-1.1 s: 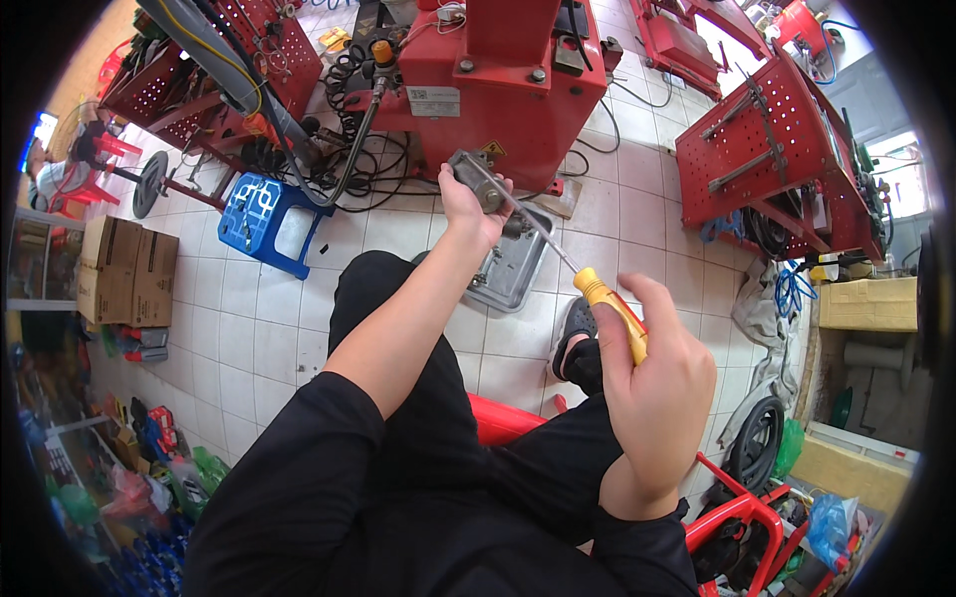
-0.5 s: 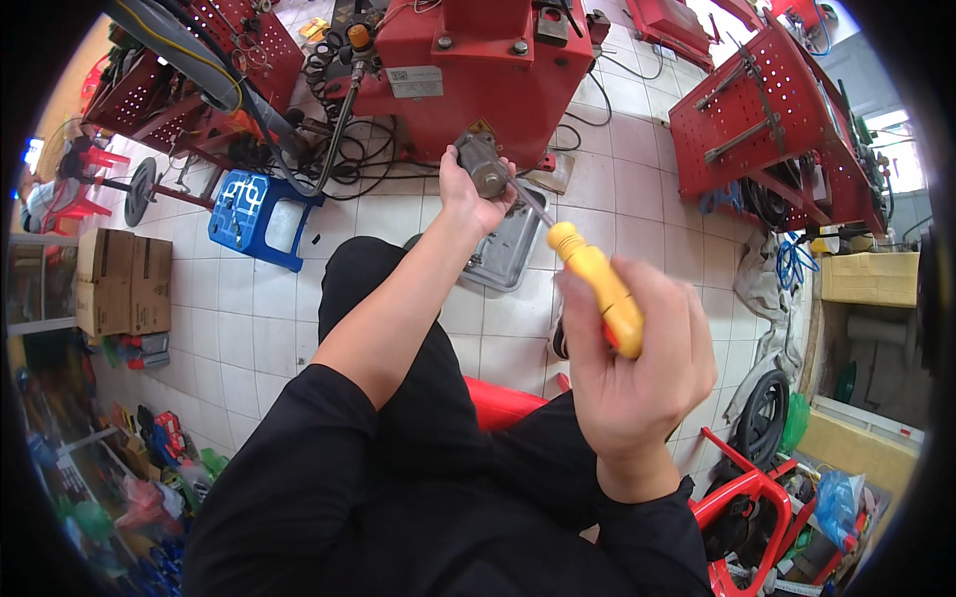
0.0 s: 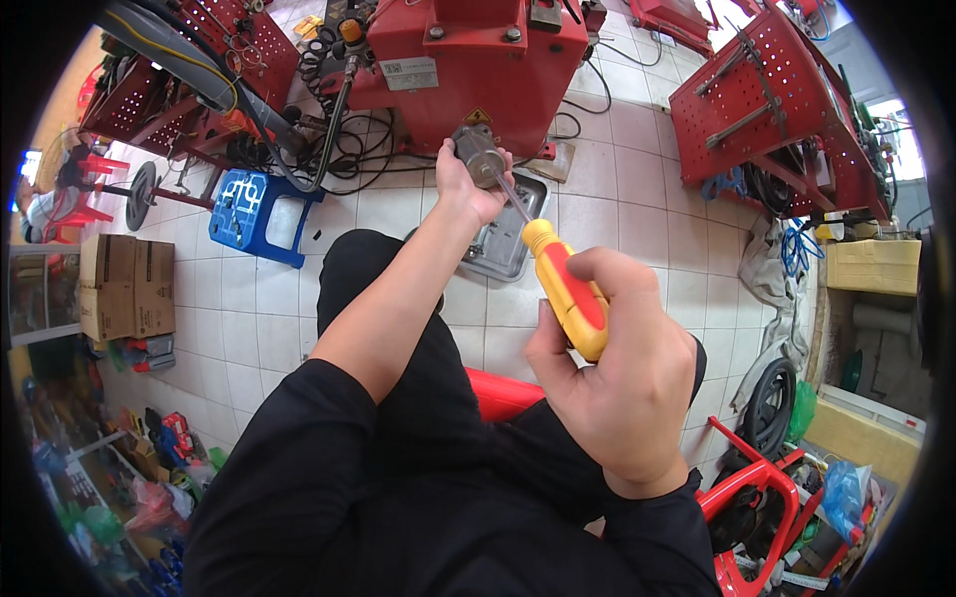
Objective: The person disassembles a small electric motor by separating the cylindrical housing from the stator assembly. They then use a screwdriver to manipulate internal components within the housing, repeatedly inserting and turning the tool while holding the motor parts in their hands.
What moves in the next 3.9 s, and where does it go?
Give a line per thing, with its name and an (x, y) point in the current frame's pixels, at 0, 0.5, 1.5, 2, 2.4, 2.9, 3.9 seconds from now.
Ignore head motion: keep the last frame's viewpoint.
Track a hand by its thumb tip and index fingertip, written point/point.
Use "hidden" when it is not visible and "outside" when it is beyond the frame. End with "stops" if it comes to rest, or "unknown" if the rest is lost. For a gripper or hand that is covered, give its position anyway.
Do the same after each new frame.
yellow and red screwdriver: (548, 251) (556, 250) (548, 258) (572, 235) (561, 239) (550, 241) (552, 238)
right hand: (531, 306)/(578, 274) (538, 300)/(545, 279) (556, 307)/(574, 262) (571, 285)/(611, 249) (564, 292)/(613, 264) (568, 290)/(584, 247) (559, 300)/(558, 265)

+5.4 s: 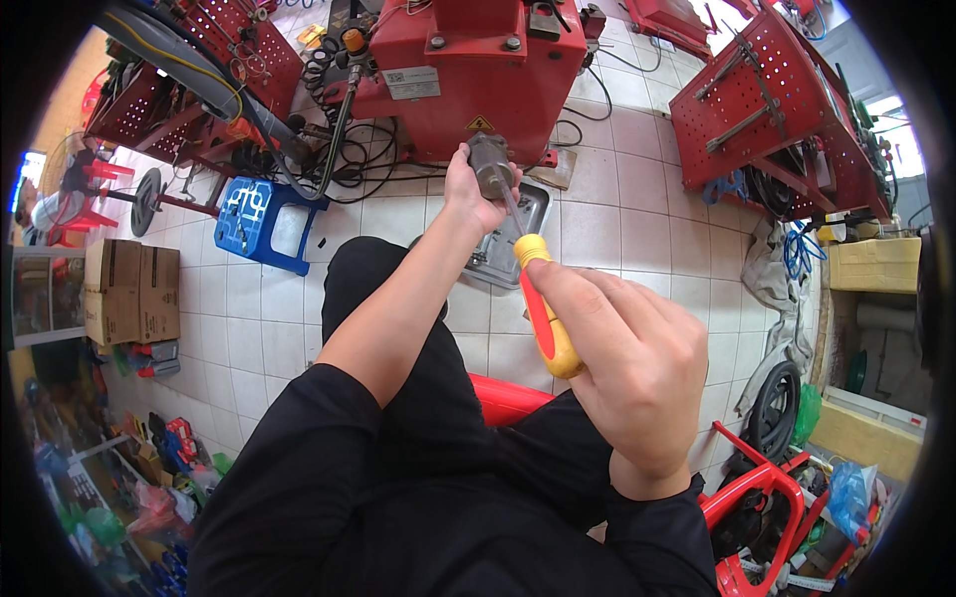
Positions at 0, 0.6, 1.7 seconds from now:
right hand: (554, 325)/(558, 272) (563, 311)/(563, 258) (566, 309)/(565, 254)

